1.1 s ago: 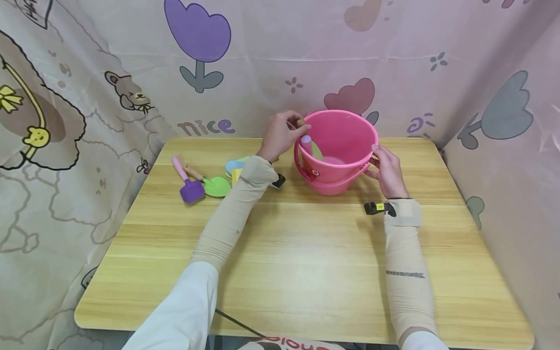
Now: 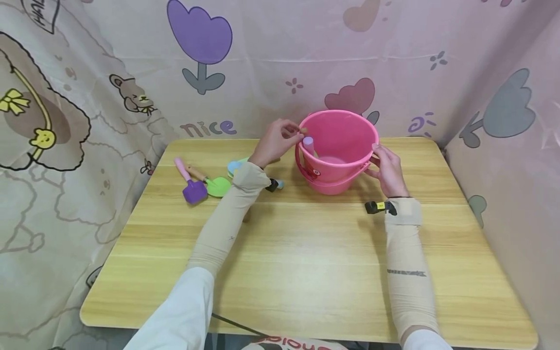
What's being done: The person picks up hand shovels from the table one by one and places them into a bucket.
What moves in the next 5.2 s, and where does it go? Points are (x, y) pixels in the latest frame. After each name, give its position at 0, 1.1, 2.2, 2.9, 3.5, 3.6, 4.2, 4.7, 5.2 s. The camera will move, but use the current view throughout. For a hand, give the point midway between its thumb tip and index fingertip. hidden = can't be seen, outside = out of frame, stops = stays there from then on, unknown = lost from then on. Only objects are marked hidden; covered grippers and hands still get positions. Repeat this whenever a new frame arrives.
left hand: (297, 132) (233, 148) (179, 165) (180, 165) (177, 164) (177, 163) (183, 161) (185, 162) (189, 162)

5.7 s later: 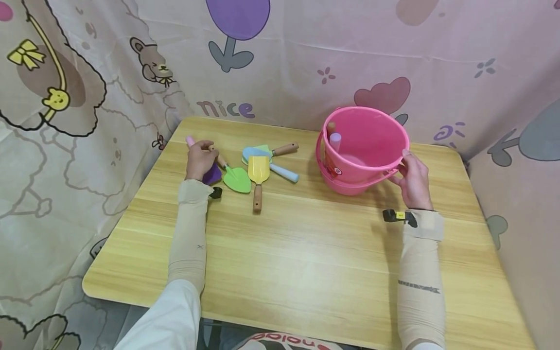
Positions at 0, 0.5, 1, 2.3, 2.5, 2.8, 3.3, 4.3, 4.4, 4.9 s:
green pointed trowel with wooden handle: (227, 170) (229, 170) (229, 171) (228, 168) (227, 167) (225, 165) (225, 163) (248, 154) (248, 154) (257, 149)
left hand: (206, 145) (207, 144) (207, 143) (205, 141) (204, 141) (199, 139) (196, 136) (217, 134) (218, 134) (222, 130)

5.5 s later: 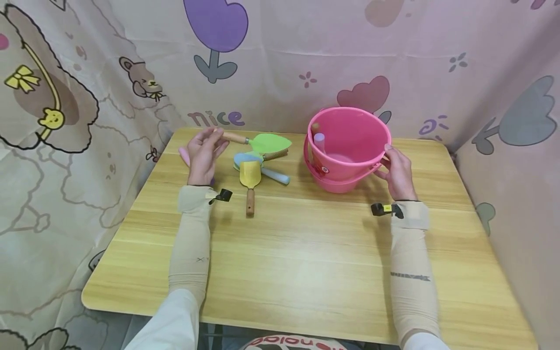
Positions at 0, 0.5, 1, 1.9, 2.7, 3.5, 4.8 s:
green pointed trowel with wooden handle: (251, 142) (258, 129) (271, 120) (301, 113) (324, 121) (327, 134) (325, 137)
left hand: (212, 127) (218, 114) (232, 102) (266, 89) (303, 90) (322, 105) (323, 119)

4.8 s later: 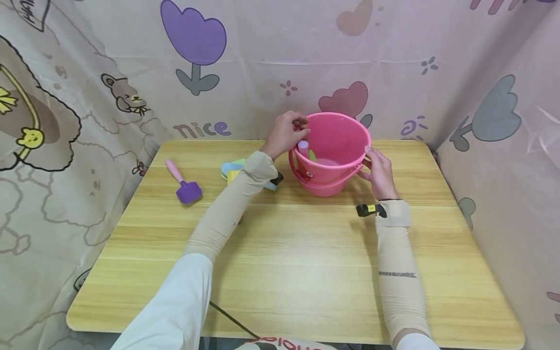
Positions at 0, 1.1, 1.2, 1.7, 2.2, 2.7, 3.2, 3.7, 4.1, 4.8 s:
green pointed trowel with wooden handle: (307, 142) (300, 130) stops
left hand: (304, 124) (254, 132) (249, 135) (225, 146) (204, 157) (183, 161) (170, 164) (158, 165) stops

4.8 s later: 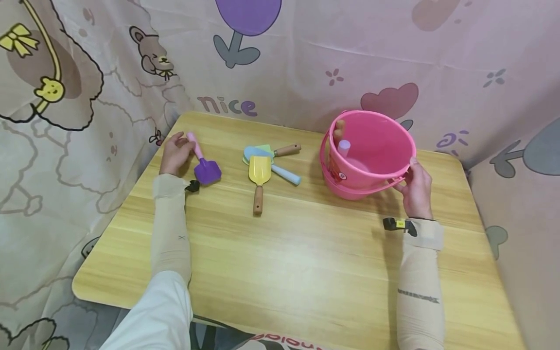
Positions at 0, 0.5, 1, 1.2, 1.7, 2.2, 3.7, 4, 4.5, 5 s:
purple shovel with pink handle: (201, 160) (203, 160) (203, 160) (203, 160) (204, 162) (204, 164) (211, 169) (212, 167) (213, 166) (218, 165)

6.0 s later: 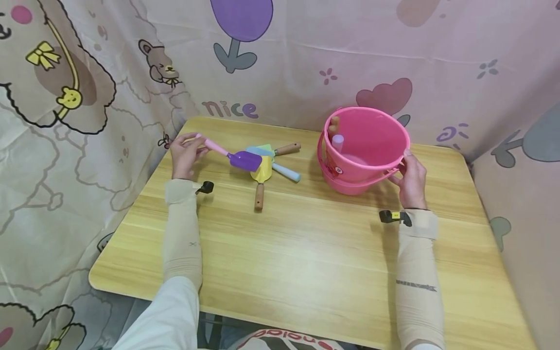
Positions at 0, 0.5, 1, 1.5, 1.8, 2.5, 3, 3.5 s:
purple shovel with pink handle: (229, 156) (246, 148) (258, 139) (269, 129) (274, 124) (294, 110) (316, 110) (337, 116)
left hand: (194, 134) (212, 126) (223, 115) (234, 101) (239, 94) (257, 80) (280, 77) (310, 80)

